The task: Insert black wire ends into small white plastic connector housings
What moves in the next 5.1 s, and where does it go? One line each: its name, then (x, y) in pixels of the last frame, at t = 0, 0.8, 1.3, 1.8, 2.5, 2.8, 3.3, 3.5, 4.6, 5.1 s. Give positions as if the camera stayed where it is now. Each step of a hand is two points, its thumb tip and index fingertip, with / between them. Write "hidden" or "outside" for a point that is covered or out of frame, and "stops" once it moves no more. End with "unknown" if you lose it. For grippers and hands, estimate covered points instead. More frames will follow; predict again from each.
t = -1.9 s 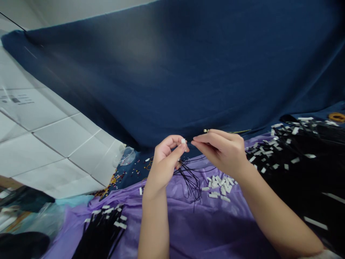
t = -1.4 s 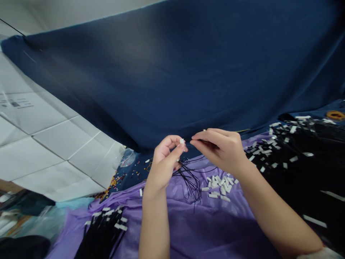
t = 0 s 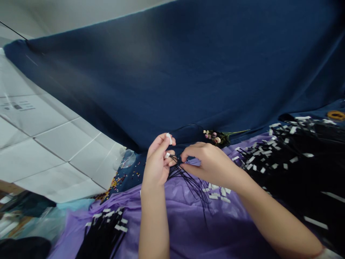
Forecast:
small white plastic connector housing: (169, 137) (169, 138) (170, 138) (174, 140) (177, 142) (177, 142) (177, 145) (177, 144) (180, 146) (166, 140)
bundle of thin black wires with white end connector: (186, 173) (185, 171) (186, 170) (188, 174) (190, 175) (189, 175) (189, 176) (189, 176) (190, 178) (183, 170)
left hand: (173, 135)/(172, 140) (172, 134)/(171, 139) (173, 135)/(172, 139) (177, 137)/(176, 140) (180, 139)/(179, 142) (181, 140)/(179, 144) (181, 142)/(178, 146) (181, 142)/(177, 145) (182, 142)/(180, 147) (168, 137)/(167, 142)
right hand: (184, 164)/(184, 164) (194, 139)/(190, 145) (244, 103)/(237, 113) (195, 140)/(198, 153) (192, 142)/(193, 150) (192, 142)/(193, 142) (190, 143)/(192, 143) (190, 142)/(190, 142) (193, 144)/(183, 136) (183, 166)/(184, 165)

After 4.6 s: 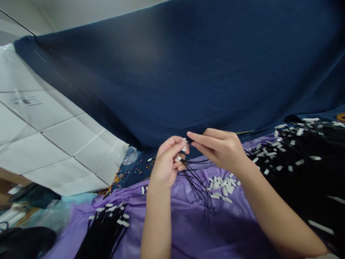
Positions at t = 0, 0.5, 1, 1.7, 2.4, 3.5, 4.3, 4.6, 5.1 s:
small white plastic connector housing: (184, 144) (170, 138) (171, 138) (170, 138) (177, 137) (185, 139) (185, 141) (188, 143) (189, 144)
bundle of thin black wires with white end connector: (194, 176) (187, 168) (186, 167) (186, 168) (189, 171) (193, 172) stops
left hand: (187, 140)/(184, 145) (173, 135)/(171, 139) (173, 135)/(172, 140) (172, 135)/(171, 140) (180, 136)/(177, 140) (189, 141)/(187, 141) (189, 142)/(187, 144) (192, 143)/(189, 146) (194, 146)/(190, 148)
right hand: (197, 142)/(187, 134) (187, 164)/(188, 163) (190, 158)/(192, 159) (233, 119)/(234, 115) (213, 147)/(206, 157) (210, 150)/(200, 159) (201, 144)/(199, 147) (200, 144)/(204, 141) (199, 143)/(209, 142)

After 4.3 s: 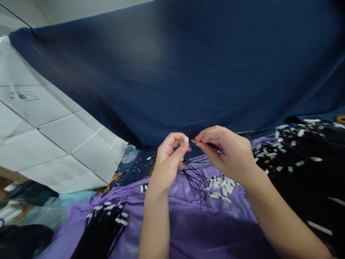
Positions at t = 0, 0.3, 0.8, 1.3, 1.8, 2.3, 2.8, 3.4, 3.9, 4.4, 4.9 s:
small white plastic connector housing: (187, 140) (189, 142) (190, 143) (184, 136) (161, 133) (164, 133) (161, 132) (150, 133) (142, 135) (177, 136) (182, 139)
bundle of thin black wires with white end connector: (194, 173) (195, 173) (196, 173) (194, 172) (187, 165) (187, 165) (186, 165) (181, 163) (181, 160) (192, 167) (194, 169)
left hand: (190, 141)/(188, 142) (193, 141)/(190, 145) (195, 145)/(191, 146) (188, 136)/(184, 140) (163, 130)/(162, 134) (167, 131)/(165, 134) (165, 130)/(162, 134) (152, 130)/(151, 132) (144, 130)/(145, 135) (180, 133)/(179, 135) (185, 137)/(185, 138)
right hand: (203, 143)/(200, 146) (201, 144)/(206, 140) (200, 142)/(211, 141) (204, 141)/(206, 146) (198, 156)/(199, 162) (190, 157)/(194, 163) (200, 155)/(203, 163) (245, 110)/(242, 101) (237, 123)/(257, 102) (199, 141)/(202, 125) (198, 141)/(198, 129)

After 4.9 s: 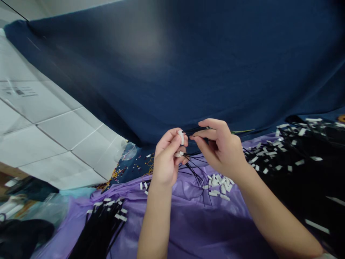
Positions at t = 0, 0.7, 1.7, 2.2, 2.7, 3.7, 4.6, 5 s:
small white plastic connector housing: (182, 137) (180, 136) (183, 134) (184, 136) (185, 136) (186, 135) (139, 134) (141, 134)
bundle of thin black wires with white end connector: (193, 168) (192, 167) (192, 167) (192, 167) (193, 167) (194, 167) (175, 141) (176, 141)
left hand: (184, 135)/(184, 136) (182, 134)/(182, 135) (187, 135)/(185, 136) (188, 136)/(186, 139) (189, 136)/(187, 140) (189, 133)/(186, 138) (141, 132)/(142, 135) (143, 131)/(144, 135)
right hand: (198, 140)/(198, 126) (199, 141)/(200, 128) (200, 141)/(199, 128) (201, 140)/(197, 129) (201, 139)/(197, 130) (200, 140)/(196, 128) (187, 154)/(180, 143) (192, 137)/(193, 118)

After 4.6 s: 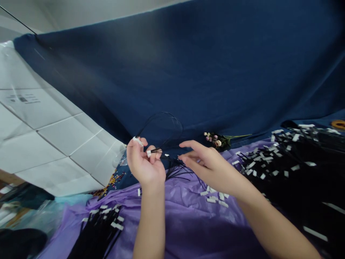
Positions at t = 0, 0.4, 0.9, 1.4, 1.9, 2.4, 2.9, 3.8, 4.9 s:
small white plastic connector housing: (137, 141) (139, 140) (141, 141) (169, 138) (177, 140) (178, 140) (179, 138) (186, 142) (186, 140)
bundle of thin black wires with white end connector: (172, 147) (174, 148) (174, 150) (185, 162) (187, 165) (188, 165) (189, 165) (193, 166) (193, 166)
left hand: (140, 139)/(141, 142) (141, 138)/(142, 142) (142, 137)/(143, 141) (171, 137)/(172, 139) (179, 139)/(179, 140) (180, 139)/(180, 140) (181, 139)/(181, 139) (189, 143)/(189, 143) (189, 141)/(187, 141)
right hand: (184, 160)/(177, 149) (189, 143)/(191, 124) (237, 115)/(238, 113) (193, 149)/(199, 147) (195, 147)/(204, 146) (194, 147)/(205, 147) (196, 145)/(207, 144) (195, 144)/(207, 143) (196, 141)/(203, 135)

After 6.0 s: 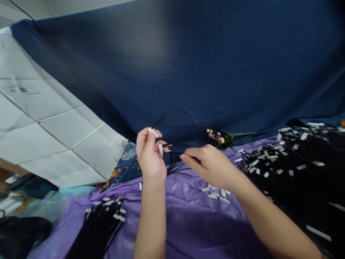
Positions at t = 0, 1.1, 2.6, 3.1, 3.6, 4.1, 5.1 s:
small white plastic connector housing: (153, 132) (152, 133) (154, 134) (121, 136) (133, 136) (151, 139) (158, 140)
bundle of thin black wires with white end connector: (181, 145) (180, 151) (172, 157) (127, 166) (152, 167) (175, 164) (180, 161)
left hand: (155, 127)/(153, 131) (155, 131)/(153, 134) (154, 132)/(156, 131) (123, 135)/(122, 135) (136, 133)/(134, 136) (154, 135)/(153, 139) (161, 137)/(160, 141)
right hand: (184, 156)/(197, 166) (179, 173)/(194, 179) (174, 171)/(176, 164) (209, 175)/(201, 167) (193, 179)/(190, 175) (176, 179)/(176, 175) (181, 164)/(175, 165)

